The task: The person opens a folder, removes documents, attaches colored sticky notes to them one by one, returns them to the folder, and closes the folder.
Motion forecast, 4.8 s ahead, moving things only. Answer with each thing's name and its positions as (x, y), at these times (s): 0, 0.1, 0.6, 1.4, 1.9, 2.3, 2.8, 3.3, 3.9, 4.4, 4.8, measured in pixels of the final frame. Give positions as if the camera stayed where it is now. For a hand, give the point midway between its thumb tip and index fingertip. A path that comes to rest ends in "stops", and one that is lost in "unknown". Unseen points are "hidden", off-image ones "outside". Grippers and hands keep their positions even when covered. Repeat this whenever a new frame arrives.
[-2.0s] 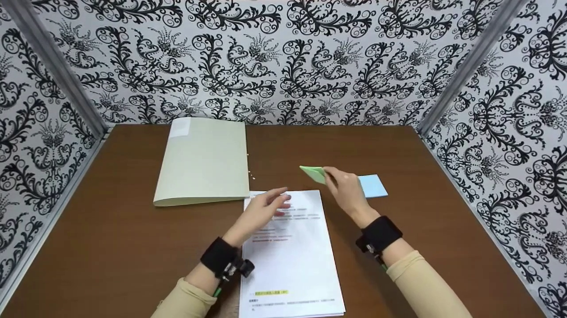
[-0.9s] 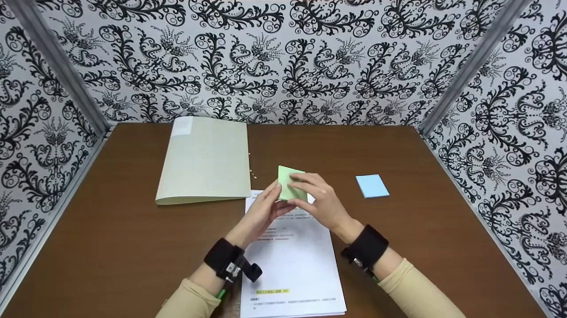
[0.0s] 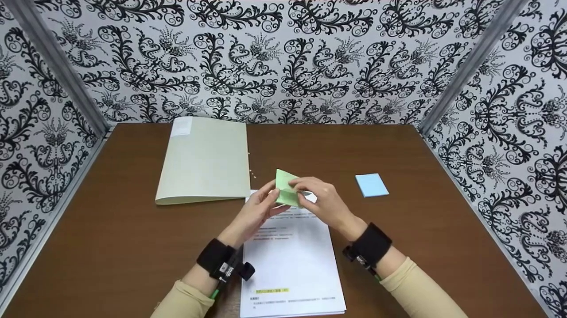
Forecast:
green sticky note pad: (287, 189) (288, 191) (285, 196) (283, 200) (280, 204) (277, 207) (271, 209) (262, 208) (219, 219) (199, 230) (199, 231)
single green sticky note: hidden hidden hidden hidden (290, 192) (290, 193) (287, 195) (292, 191) (315, 180) (310, 184) (305, 189)
left hand: (284, 187) (285, 189) (283, 191) (280, 193) (277, 195) (274, 197) (268, 200) (257, 199) (216, 209) (192, 219) (193, 218)
right hand: (296, 196) (297, 196) (294, 196) (296, 195) (297, 194) (297, 195) (295, 197) (301, 194) (322, 183) (318, 187) (312, 193)

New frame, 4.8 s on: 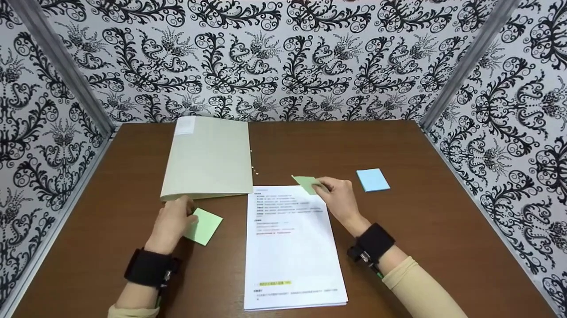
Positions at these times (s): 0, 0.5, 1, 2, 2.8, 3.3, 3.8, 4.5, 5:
single green sticky note: (307, 184) (292, 190) (287, 200) (279, 212) (274, 217) (271, 219) stops
left hand: (197, 213) (258, 195) (280, 195) (274, 201) (267, 205) (264, 207) (264, 208) (264, 208) (262, 213)
right hand: (313, 187) (302, 196) (294, 203) (285, 204) (281, 205) (282, 205) (281, 208) (277, 217) (279, 219)

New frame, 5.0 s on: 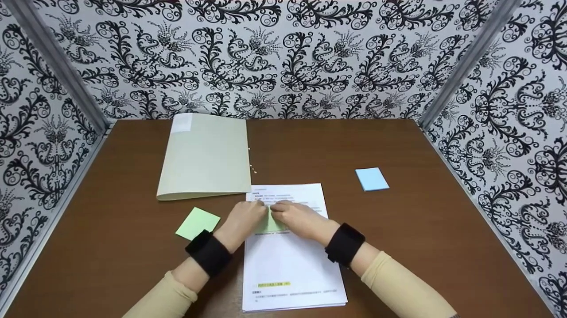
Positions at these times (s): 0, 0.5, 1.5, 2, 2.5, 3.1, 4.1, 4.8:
left hand: (260, 212) (262, 220) (264, 218) (264, 209) (265, 210) (266, 208) (266, 202) (261, 210)
right hand: (277, 218) (279, 220) (285, 217) (282, 214) (282, 213) (285, 198) (281, 200) (279, 214)

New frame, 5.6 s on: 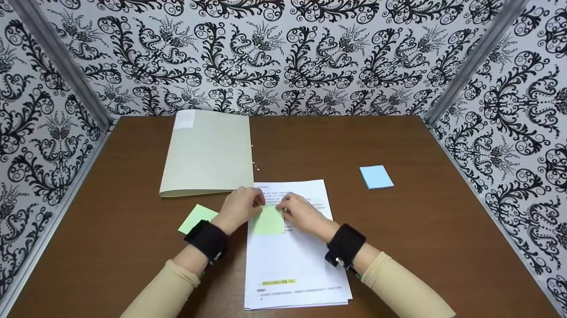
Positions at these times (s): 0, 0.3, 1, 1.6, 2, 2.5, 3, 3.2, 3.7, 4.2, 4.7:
left hand: (262, 209) (262, 207) (262, 219) (256, 219) (261, 220) (263, 215) (269, 222) (269, 222) (273, 223) stops
right hand: (281, 213) (282, 215) (278, 219) (288, 219) (286, 218) (289, 218) (303, 216) (307, 214) (326, 201) (331, 196) (336, 191)

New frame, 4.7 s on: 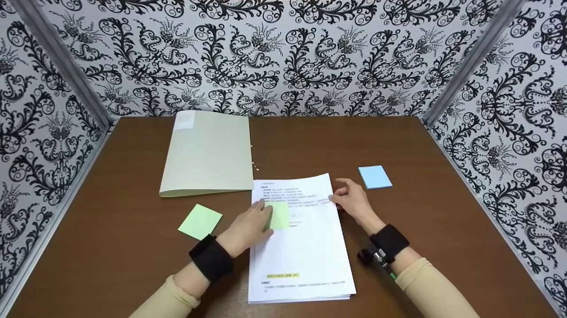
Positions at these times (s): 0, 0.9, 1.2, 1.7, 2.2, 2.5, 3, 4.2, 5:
single green sticky note: (278, 216) (291, 213) (290, 213) (277, 202) (271, 204) hidden hidden hidden hidden
printed text sheet with yellow highlight: (299, 234) (315, 230) (315, 226) (305, 225) (295, 227) (284, 222) (253, 220) (240, 227) (237, 228)
paper stack with technical drawing: hidden (318, 297) (320, 296) (320, 296) (320, 296) (320, 296) (317, 237) (324, 233) (328, 234)
left hand: (273, 222) (287, 219) (285, 213) (301, 212) (304, 207) (288, 203) (247, 197) (217, 206) (210, 208)
right hand: (335, 191) (337, 195) (337, 192) (327, 184) (305, 206) (318, 200) (331, 207) (330, 207) (336, 205)

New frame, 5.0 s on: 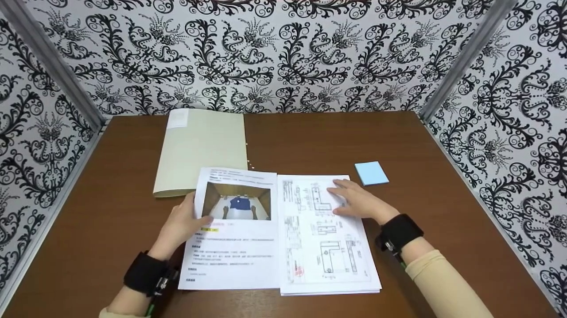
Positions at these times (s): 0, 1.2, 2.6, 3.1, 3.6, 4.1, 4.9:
blue sticky note pad: (371, 172) (371, 172) (366, 171) (367, 171) (367, 171) (367, 169) (347, 168)
left hand: (205, 208) (207, 203) (282, 229) (303, 243) stops
right hand: (333, 202) (335, 199) (370, 178) (370, 178) (370, 179) (370, 179) (351, 176)

